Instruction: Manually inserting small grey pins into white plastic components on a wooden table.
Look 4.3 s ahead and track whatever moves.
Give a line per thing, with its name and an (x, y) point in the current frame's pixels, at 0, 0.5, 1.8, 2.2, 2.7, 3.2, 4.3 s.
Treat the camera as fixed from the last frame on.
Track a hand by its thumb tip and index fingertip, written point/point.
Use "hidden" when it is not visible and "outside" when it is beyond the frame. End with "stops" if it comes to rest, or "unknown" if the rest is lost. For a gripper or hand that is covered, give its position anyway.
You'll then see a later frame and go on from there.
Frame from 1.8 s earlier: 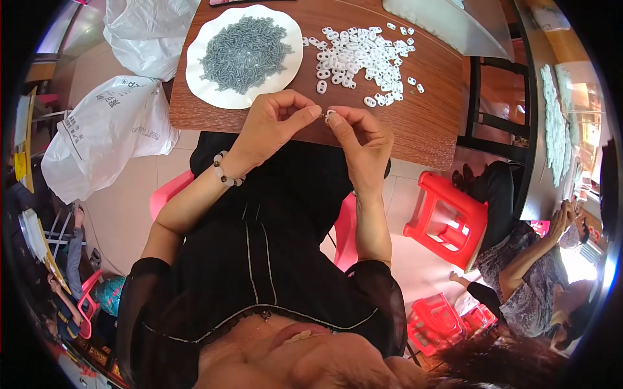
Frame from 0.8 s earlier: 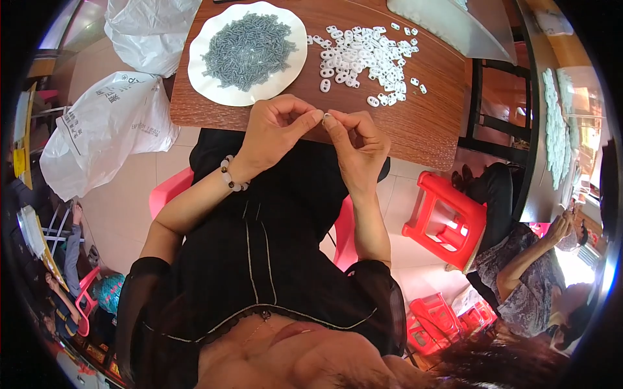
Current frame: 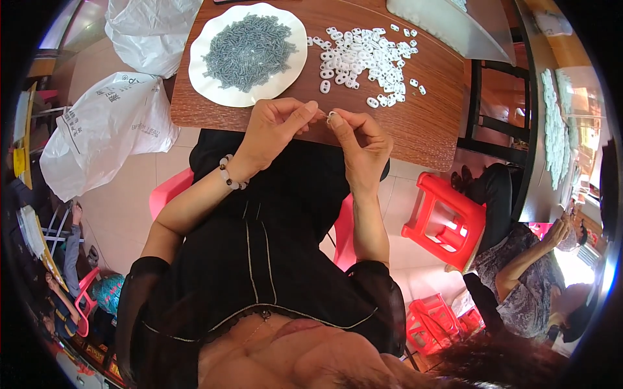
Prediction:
white plastic two-hole component: (332, 117) (330, 117) (343, 127) (341, 125) (341, 126) (337, 125) (337, 145)
white plastic two-hole component: (325, 87) (325, 87) (325, 115) (327, 118) (327, 119) (328, 123) (332, 142)
left hand: (316, 108)/(320, 116) (321, 118)/(324, 117) (315, 112)/(325, 109) (316, 116)/(325, 111) (318, 118)/(324, 113) (323, 121)/(328, 116) (323, 137)/(327, 142)
right hand: (334, 121)/(335, 115) (332, 121)/(333, 115) (347, 129)/(347, 128) (346, 128)/(346, 127) (345, 129)/(347, 127) (339, 130)/(342, 126) (330, 158)/(323, 127)

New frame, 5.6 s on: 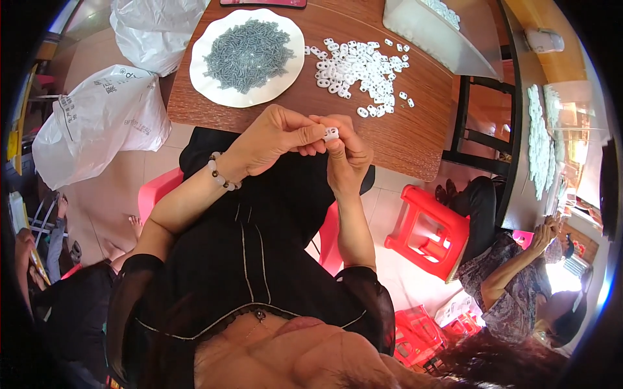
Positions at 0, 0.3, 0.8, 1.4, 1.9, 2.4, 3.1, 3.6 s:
white plastic two-hole component: (332, 135) (332, 131) (331, 132) (381, 92) hidden hidden hidden hidden
white plastic two-hole component: (331, 132) (331, 128) (330, 129) (380, 89) hidden hidden hidden hidden
white plastic two-hole component: hidden hidden hidden hidden hidden hidden (327, 42) (340, 95)
left hand: (322, 130)/(327, 140) (325, 126)/(326, 135) (324, 127)/(326, 134) (313, 113)/(321, 125) (297, 120)/(302, 135) (302, 129)/(305, 143) (293, 117)/(299, 124) (265, 61)/(264, 54)
right hand: (331, 140)/(323, 121) (334, 143)/(324, 112) (329, 140)/(322, 113) (373, 95)/(376, 80) (450, 5)/(457, 6) (348, 46)/(349, 41) (329, 48)/(330, 39) (340, 98)/(345, 94)

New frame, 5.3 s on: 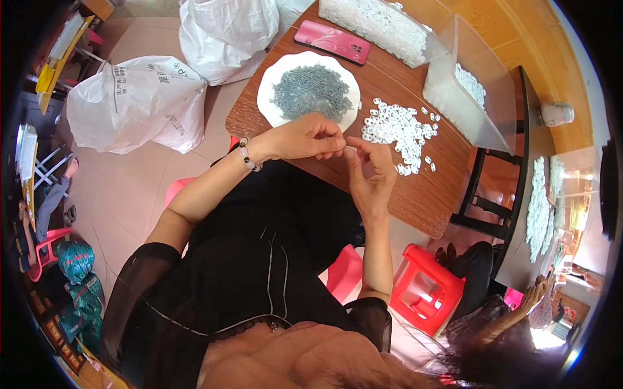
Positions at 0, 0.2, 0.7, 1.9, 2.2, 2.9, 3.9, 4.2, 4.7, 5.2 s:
white plastic two-hole component: hidden hidden (350, 162) (360, 171) (358, 170) (353, 171) (358, 170) stops
left hand: (346, 145)/(336, 155) (346, 155)/(337, 166) (344, 155)/(343, 160) (350, 167)/(347, 169) (348, 167)/(347, 169) (344, 169)/(344, 169) (351, 166)/(351, 169) (350, 168)/(351, 170) (349, 163)/(350, 173) (351, 169)/(351, 171)
right hand: (350, 151)/(353, 144) (351, 161)/(353, 159) (354, 164)/(356, 163) (364, 173)/(362, 171) (361, 174)/(361, 172) (357, 175)/(357, 172) (363, 173)/(360, 170) stops

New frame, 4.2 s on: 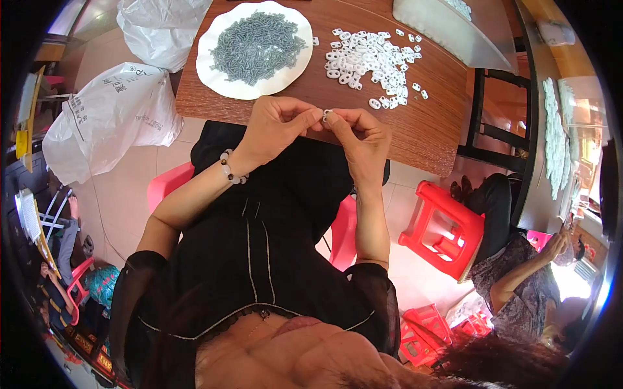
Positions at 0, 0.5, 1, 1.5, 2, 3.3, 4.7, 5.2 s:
white plastic two-hole component: (327, 114) (328, 113) (331, 115) (327, 116) (334, 114) (383, 115) (371, 113) (372, 114)
left hand: (318, 114)/(322, 117) (315, 109)/(321, 120) (319, 115)/(322, 118) (317, 118)/(321, 118) (312, 106)/(322, 113) (340, 104)/(339, 96) (328, 107)/(327, 100) (337, 110)/(338, 98)
right hand: (333, 117)/(331, 115) (334, 117)/(332, 114) (336, 117)/(334, 113) (332, 119)/(331, 116) (339, 117)/(337, 114) (387, 118)/(385, 114) (376, 114)/(371, 112) (378, 115)/(373, 113)

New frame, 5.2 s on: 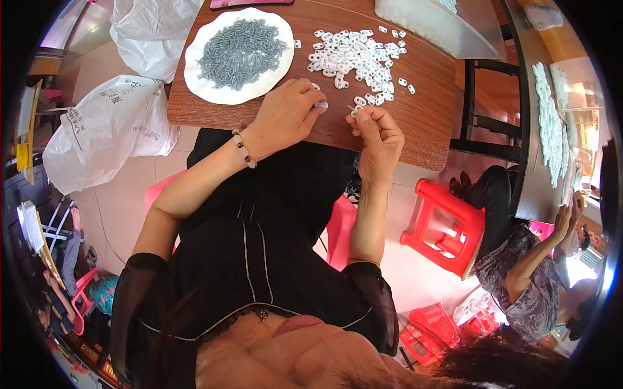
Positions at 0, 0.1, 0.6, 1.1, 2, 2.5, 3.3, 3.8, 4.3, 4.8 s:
white plastic two-hole component: (356, 111) (356, 111) (355, 113) (345, 112) (331, 118) (327, 119) (327, 121) (327, 121) (326, 121) (322, 123)
white plastic two-hole component: (321, 105) (324, 104) (327, 105) (330, 124) (310, 111) stops
left hand: (322, 110)/(322, 98) (323, 107)/(322, 100) (324, 101)/(328, 100) (328, 121)/(328, 120) (301, 110)/(309, 113) (301, 112)/(309, 114) (302, 114)/(309, 112) (302, 114)/(310, 115) (304, 114)/(310, 115) (305, 119)/(308, 115)
right hand: (362, 112)/(357, 110) (362, 111)/(357, 110) (362, 114)/(356, 112) (354, 112)/(346, 111) (337, 117)/(333, 120) (331, 119)/(330, 123) (331, 120)/(330, 123) (332, 120)/(329, 124) (330, 122)/(329, 124) (325, 124)/(324, 127)

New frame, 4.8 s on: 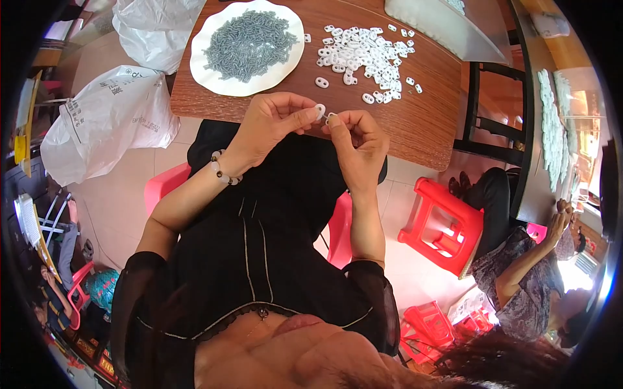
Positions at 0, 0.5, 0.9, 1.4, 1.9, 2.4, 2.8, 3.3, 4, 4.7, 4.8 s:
white plastic two-hole component: (331, 119) (329, 119) (329, 127) (328, 127) (325, 125) (332, 130) (333, 135) (333, 138) (334, 136) (336, 121) (334, 120)
white plastic two-hole component: (319, 111) (323, 117) (324, 122) (325, 122) (322, 120) (329, 126) (329, 130) (332, 134) (333, 132) (334, 119) (332, 117)
left hand: (314, 114)/(317, 110) (316, 116)/(322, 115) (313, 120)/(321, 121) (315, 120)/(322, 124) (320, 119)/(321, 131) (320, 120)/(324, 134) (322, 128)/(325, 139) (324, 135)/(332, 138) (324, 134)/(335, 133) (326, 119)/(334, 125) (324, 116)/(332, 122)
right hand: (334, 120)/(333, 122) (332, 122)/(332, 116) (327, 131)/(321, 102) (326, 132)/(318, 110) (318, 133)/(319, 105) (329, 140)/(319, 111) (330, 146)/(317, 116) (329, 148)/(317, 121) (329, 142)/(318, 121) (341, 133)/(323, 105) (341, 133)/(321, 100)

